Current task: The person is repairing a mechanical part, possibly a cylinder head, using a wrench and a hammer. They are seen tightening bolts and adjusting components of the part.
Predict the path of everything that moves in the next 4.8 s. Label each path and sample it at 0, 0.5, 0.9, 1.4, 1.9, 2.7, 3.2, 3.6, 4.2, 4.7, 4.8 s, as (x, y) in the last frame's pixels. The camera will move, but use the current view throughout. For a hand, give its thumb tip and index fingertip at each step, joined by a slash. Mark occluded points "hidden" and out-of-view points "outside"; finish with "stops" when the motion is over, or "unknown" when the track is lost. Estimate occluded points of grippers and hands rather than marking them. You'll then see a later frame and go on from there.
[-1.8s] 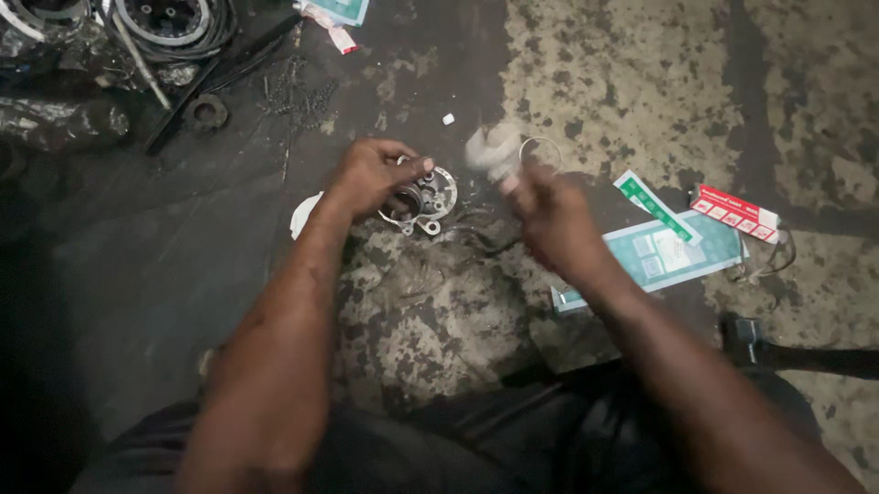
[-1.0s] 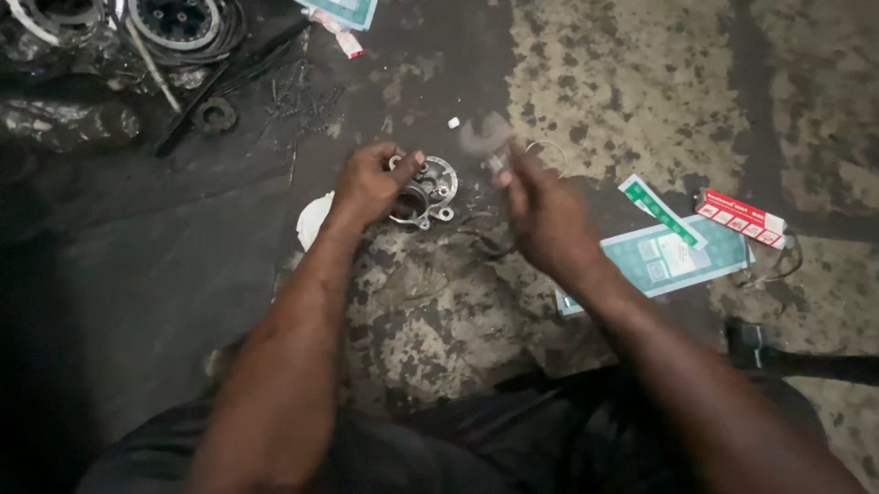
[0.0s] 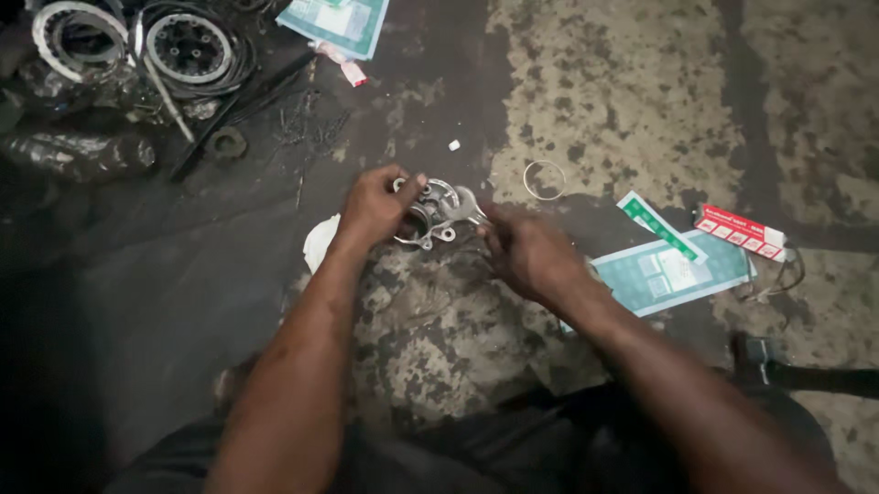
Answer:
round cast metal housing: (424, 213) (421, 212) (421, 209) (424, 208) (466, 210) (433, 186) (414, 151) (413, 151) (426, 170) (431, 152) (419, 142)
silver open-ended wrench: (515, 240) (509, 247) (515, 236) (550, 207) (528, 214) (548, 209) (537, 225) (537, 228) (541, 225) (526, 203) (519, 196)
left hand: (424, 175)/(416, 187) (422, 174)/(413, 187) (419, 174)/(412, 183) (410, 163)/(416, 180) (426, 123)/(447, 160) (409, 177)/(404, 167) (385, 151)/(393, 144) (381, 156)/(387, 139) (398, 164)/(405, 168) (404, 135)/(388, 145) (389, 127)/(382, 133)
right hand: (487, 217)/(488, 187) (477, 237)/(480, 210) (479, 226)/(479, 204) (511, 190)/(526, 171) (495, 199)/(498, 212) (534, 174)/(515, 177) (516, 202)/(512, 190) (513, 216)/(511, 199) (514, 215)/(511, 200) (503, 184)/(511, 156) (506, 180)/(505, 161)

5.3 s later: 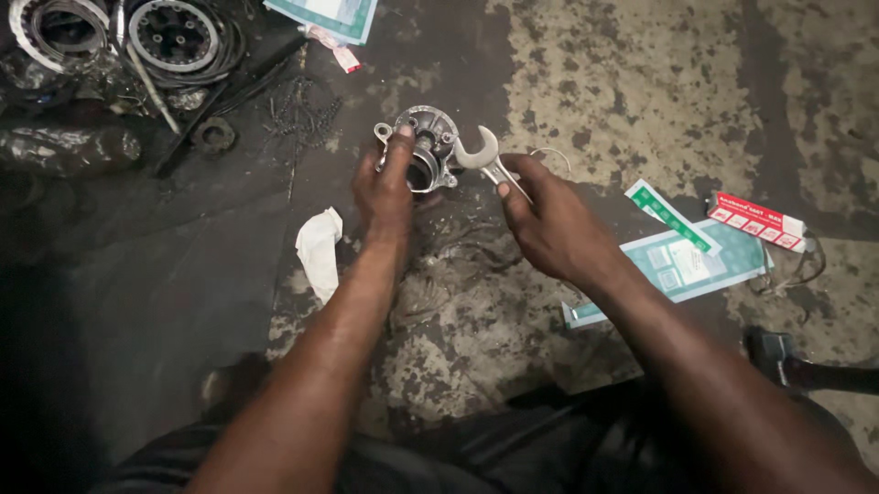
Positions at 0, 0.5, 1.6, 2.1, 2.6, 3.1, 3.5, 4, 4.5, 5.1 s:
round cast metal housing: (422, 148) (426, 146) (392, 147) (423, 162) (504, 222) (506, 215) (511, 212) (497, 217) stops
silver open-ended wrench: (525, 198) (547, 195) (502, 318) stops
thin metal piston ring: (549, 167) (549, 167) (549, 167) (543, 185) (536, 201) (552, 186) (523, 177) (493, 194) stops
left hand: (399, 135)/(407, 139) (387, 133)/(405, 139) (343, 138)/(376, 127) (388, 151)/(409, 160) (474, 188)/(488, 209) (486, 179)/(497, 193) (494, 187)/(492, 193) (475, 204)/(467, 211) (472, 200)/(479, 213) (469, 198)/(461, 186)
right hand: (504, 186)/(506, 160) (526, 181)/(531, 148) (555, 208)/(550, 190) (545, 196)/(555, 180) (549, 168)/(544, 161) (551, 155)/(547, 151) (504, 198)/(506, 159) (500, 203)/(504, 179) (492, 208)/(507, 192) (494, 206)/(506, 194)

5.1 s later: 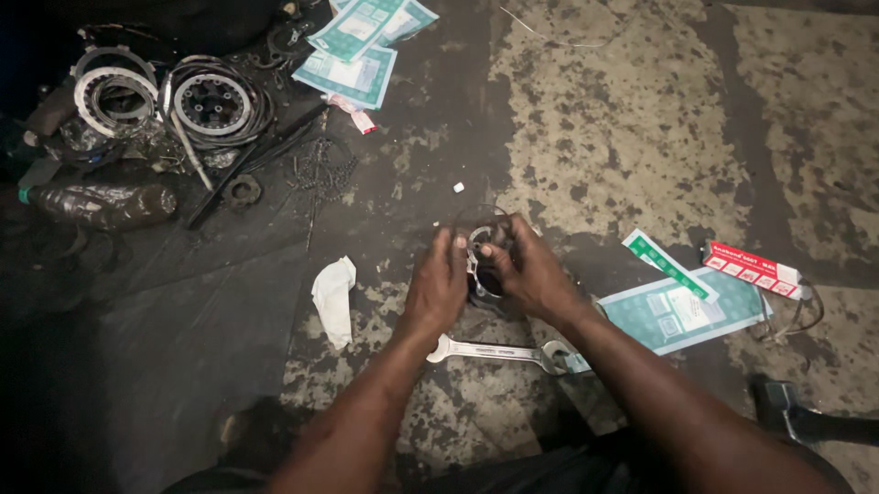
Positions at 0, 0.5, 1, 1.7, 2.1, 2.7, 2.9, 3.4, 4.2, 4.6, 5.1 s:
left hand: (460, 240)/(454, 228) (459, 239)/(452, 246) (458, 237)/(448, 255) (451, 235)/(447, 237) (454, 236)/(450, 236) (452, 243)/(446, 252) (452, 242)/(445, 255) (456, 235)/(453, 250) (456, 240)/(453, 256) (459, 232)/(458, 248) (457, 246)/(465, 256)
right hand: (483, 247)/(495, 236) (478, 257)/(481, 223) (476, 249)/(482, 234) (477, 249)/(485, 244) (480, 243)/(485, 243) (474, 248)/(486, 241) (473, 245)/(485, 236) (476, 246)/(487, 242) (474, 246)/(491, 240) (479, 238)/(494, 235) (476, 258)/(472, 235)

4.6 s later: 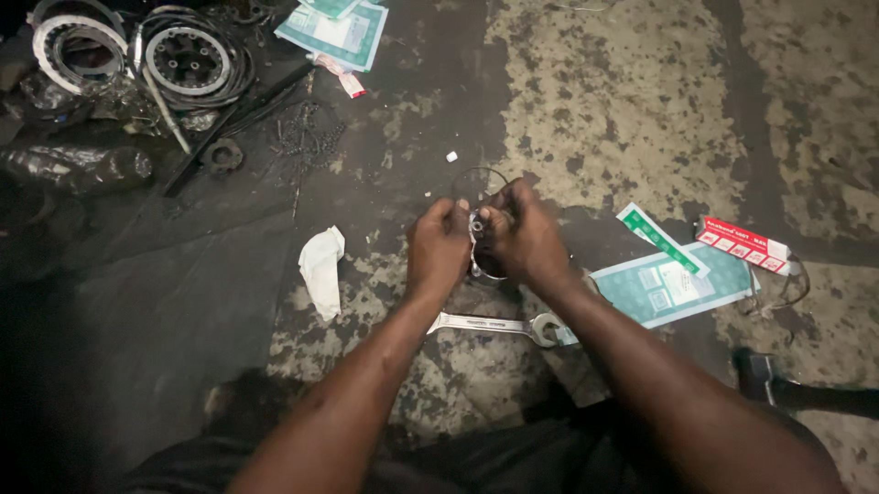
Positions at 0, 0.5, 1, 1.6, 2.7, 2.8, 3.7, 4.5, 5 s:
round cast metal housing: (488, 243) (488, 241) (485, 241) (496, 239) (531, 253) (531, 252) (524, 268) (525, 272) (527, 276)
thin metal piston ring: (481, 195) (474, 202) (475, 199) (514, 201) (559, 195) (553, 194) (533, 203) (551, 196) (549, 205)
left hand: (462, 201)/(460, 219) (459, 217)/(467, 227) (461, 210)/(460, 230) (497, 256)/(477, 230) (526, 303)/(524, 203) (534, 304)/(525, 195) (524, 322)/(526, 236) (503, 324)/(531, 252) (499, 325)/(537, 262)
right hand: (483, 209)/(498, 206) (479, 229)/(475, 206) (476, 217)/(495, 212) (503, 198)/(514, 190) (527, 160)/(542, 177) (526, 159)/(538, 177) (516, 176)/(527, 181) (517, 176)/(532, 181) (512, 182)/(522, 189)

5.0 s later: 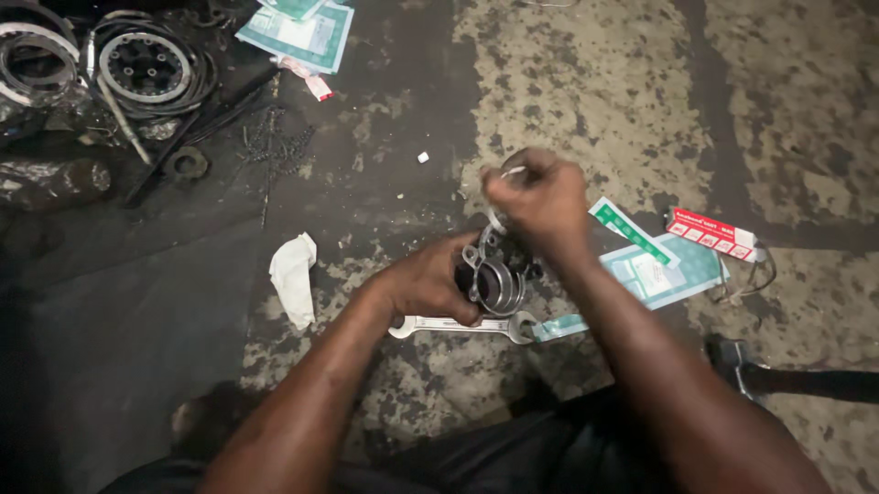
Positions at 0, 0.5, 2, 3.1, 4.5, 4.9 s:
round cast metal housing: (497, 272) (487, 277) (465, 272) (451, 181) (486, 204) (475, 201)
thin metal piston ring: (515, 199) (505, 198) (463, 237) (540, 181) (540, 193) (555, 181)
left hand: (472, 322)/(507, 257) (463, 324)/(497, 266) (462, 302)/(480, 265) (474, 245)/(460, 171) (498, 244)/(480, 147) (494, 236)/(466, 142)
right hand: (477, 178)/(488, 185) (470, 172)/(487, 181) (439, 210)/(453, 207) (523, 143)/(533, 151) (521, 157)/(518, 184) (514, 170)/(510, 195)

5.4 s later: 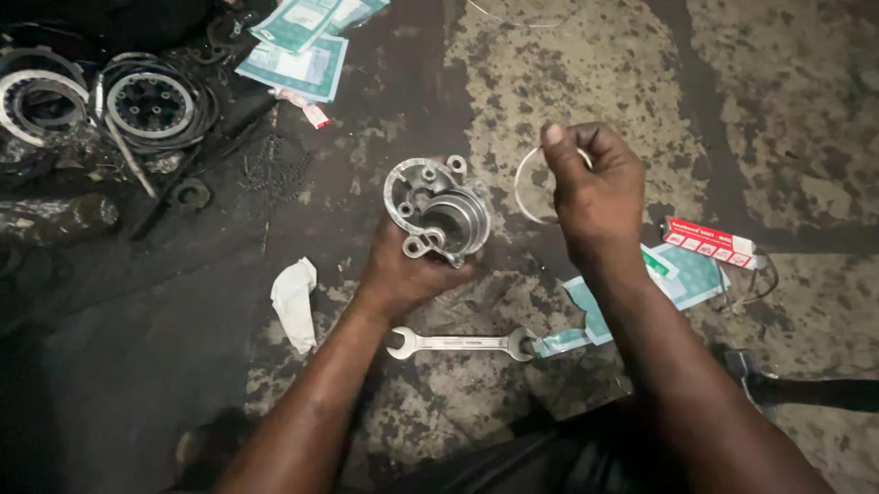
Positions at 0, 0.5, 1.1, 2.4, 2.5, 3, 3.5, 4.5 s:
round cast metal housing: (437, 210) (487, 247) (497, 258) (481, 273) (495, 272) (491, 278) (487, 276) (478, 289)
thin metal piston ring: (554, 184) (529, 198) (519, 201) (475, 225) (514, 198) (509, 206) (495, 220) (491, 222)
left hand: (481, 261)/(452, 174) (504, 300)/(486, 193) (508, 314)/(502, 215) (494, 318)/(501, 257) (495, 335)/(496, 229) (488, 340)/(503, 246) (481, 334)/(493, 254) (458, 351)/(491, 295)
right hand: (554, 131)/(553, 153) (522, 148)/(530, 162) (507, 147)/(512, 161) (467, 187)/(476, 189) (500, 153)/(503, 160) (502, 163)/(498, 165) (482, 175)/(486, 177) (471, 177)/(482, 183)

